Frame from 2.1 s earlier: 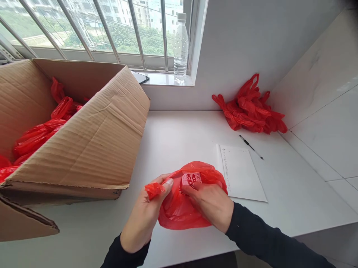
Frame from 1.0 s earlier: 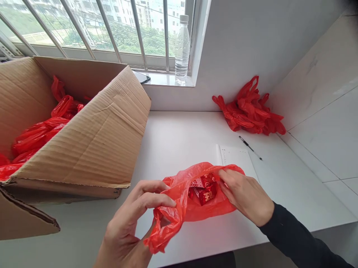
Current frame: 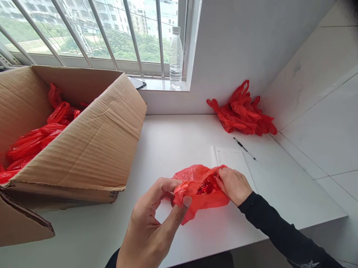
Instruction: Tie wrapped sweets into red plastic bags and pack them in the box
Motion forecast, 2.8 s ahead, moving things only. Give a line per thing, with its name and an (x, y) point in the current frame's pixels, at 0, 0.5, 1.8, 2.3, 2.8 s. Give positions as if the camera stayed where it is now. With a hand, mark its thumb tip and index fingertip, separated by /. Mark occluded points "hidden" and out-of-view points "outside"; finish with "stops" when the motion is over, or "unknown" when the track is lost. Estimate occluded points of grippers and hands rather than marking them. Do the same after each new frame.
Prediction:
red plastic bag of wrapped sweets: (199, 190) (205, 187) (193, 224) (171, 214) (162, 216)
left hand: (186, 197)/(187, 200) (167, 167)/(182, 174) (206, 181)/(204, 216) (177, 172)/(183, 183) (174, 177)/(186, 189)
right hand: (220, 174)/(220, 181) (252, 172)/(247, 170) (203, 186)/(186, 169) (193, 202)/(187, 206) (189, 222)/(179, 220)

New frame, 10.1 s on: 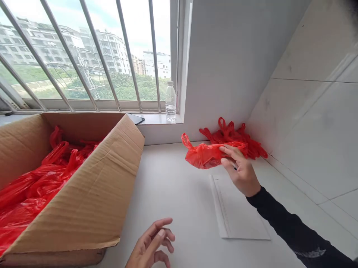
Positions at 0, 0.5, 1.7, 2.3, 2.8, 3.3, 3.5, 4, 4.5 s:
red plastic bag of wrapped sweets: (208, 155) (183, 230) (179, 231) (186, 220) (185, 219) (191, 219) (191, 230) (189, 226) (188, 220)
right hand: (224, 160)/(219, 150) (205, 244)/(190, 239) (200, 210)/(199, 212) (211, 203)/(207, 181) (224, 199)/(213, 178) (206, 216)/(198, 197) (205, 215)/(200, 213) (222, 193)/(222, 200) unknown

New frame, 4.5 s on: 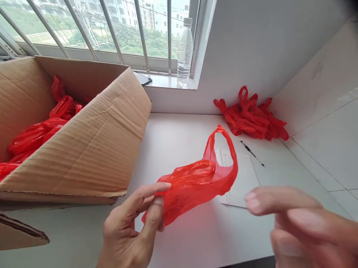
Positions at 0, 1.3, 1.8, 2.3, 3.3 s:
red plastic bag of wrapped sweets: (191, 186) (198, 203) (186, 206) (190, 203) (185, 211)
left hand: (161, 201)/(168, 189) (185, 199)/(177, 183) (160, 197)/(162, 189) (184, 199)/(187, 195) (172, 205)/(172, 192)

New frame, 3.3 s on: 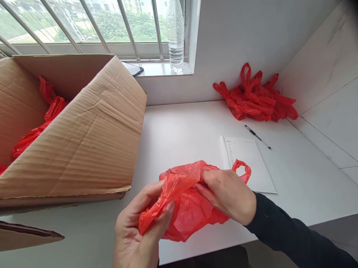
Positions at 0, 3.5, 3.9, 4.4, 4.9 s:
red plastic bag of wrapped sweets: (189, 201) (176, 211) (190, 224) (187, 227) (193, 221)
left hand: (173, 197)/(173, 184) (167, 174)/(190, 200) (179, 174)/(195, 181) (188, 199)/(186, 198) (174, 189)/(181, 183)
right hand: (199, 182)/(204, 190) (198, 187)/(189, 180) (205, 197)/(199, 199) (189, 211)/(179, 176) (186, 183)/(182, 191)

